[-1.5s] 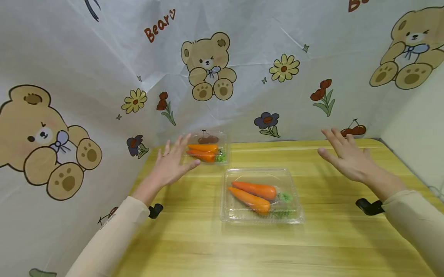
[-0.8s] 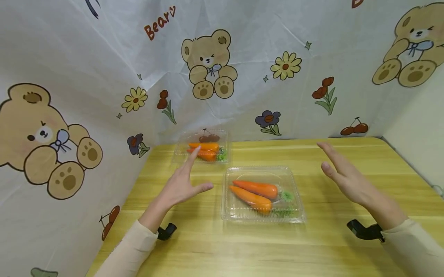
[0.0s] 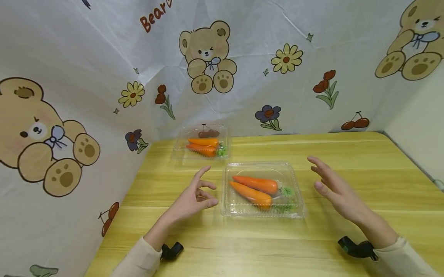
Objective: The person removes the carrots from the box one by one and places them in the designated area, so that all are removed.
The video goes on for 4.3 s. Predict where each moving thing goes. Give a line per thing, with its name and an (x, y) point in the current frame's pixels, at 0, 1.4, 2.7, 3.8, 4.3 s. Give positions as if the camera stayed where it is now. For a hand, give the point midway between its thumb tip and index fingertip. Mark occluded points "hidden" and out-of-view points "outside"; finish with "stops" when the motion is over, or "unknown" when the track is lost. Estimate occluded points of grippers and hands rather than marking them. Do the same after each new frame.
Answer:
left hand: (216, 184) (225, 208) (225, 203) (225, 201) (225, 200)
right hand: (315, 171) (310, 213) (305, 212) (304, 209) (302, 207)

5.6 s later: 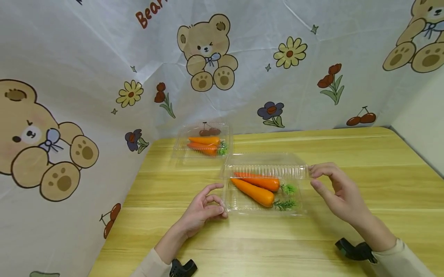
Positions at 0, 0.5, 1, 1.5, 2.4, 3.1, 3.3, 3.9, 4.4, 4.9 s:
clear plastic clamshell box: (264, 190) (265, 187) (266, 187) (267, 190) (272, 194) (275, 193) stops
left hand: (226, 198) (229, 194) (230, 194) (230, 197) (234, 200) (237, 200) stops
right hand: (316, 180) (313, 163) (313, 147) (308, 140) (305, 152) (303, 151) (303, 152) (308, 153) (306, 152) (303, 154)

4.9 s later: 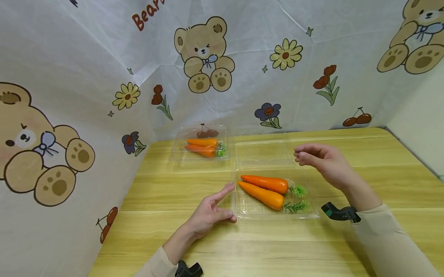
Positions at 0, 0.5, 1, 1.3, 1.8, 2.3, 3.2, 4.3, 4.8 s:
dark orange toy carrot: (268, 183) (268, 183) (268, 183) (268, 183) (268, 183) (267, 183) (269, 184) (270, 176) (276, 168)
right hand: (300, 154) (282, 157) (273, 165) (271, 171) (272, 179) (269, 184) (270, 186) (271, 176) (277, 168)

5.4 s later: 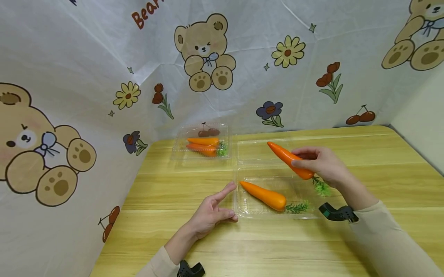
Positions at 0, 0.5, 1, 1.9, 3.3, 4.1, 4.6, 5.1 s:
dark orange toy carrot: (293, 161) (312, 157) (328, 158) (330, 162) (336, 164) stops
right hand: (295, 159) (313, 155) (330, 155) (334, 159) (343, 152) (323, 144) (301, 150) (275, 161)

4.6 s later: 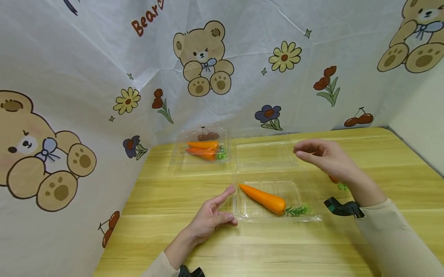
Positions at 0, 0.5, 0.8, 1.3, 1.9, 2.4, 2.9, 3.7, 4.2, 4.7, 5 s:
light orange toy carrot: (266, 200) (266, 200) (266, 200) (266, 200) (265, 199) (266, 199) (266, 196) (264, 180) (275, 168) (299, 159) (321, 156)
right hand: (299, 152) (273, 164) (264, 173) (259, 186) (261, 196) (263, 199) (263, 194) (260, 178) (273, 163) (300, 154) (322, 152)

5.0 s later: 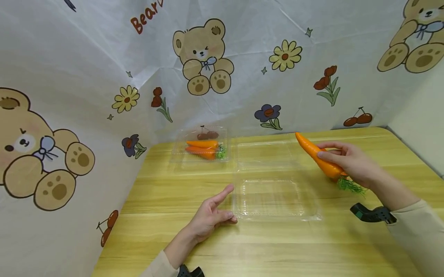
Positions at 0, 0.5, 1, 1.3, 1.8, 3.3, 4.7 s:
light orange toy carrot: (321, 155) (340, 157) (357, 159) (352, 162) (348, 162) (353, 163) (353, 163)

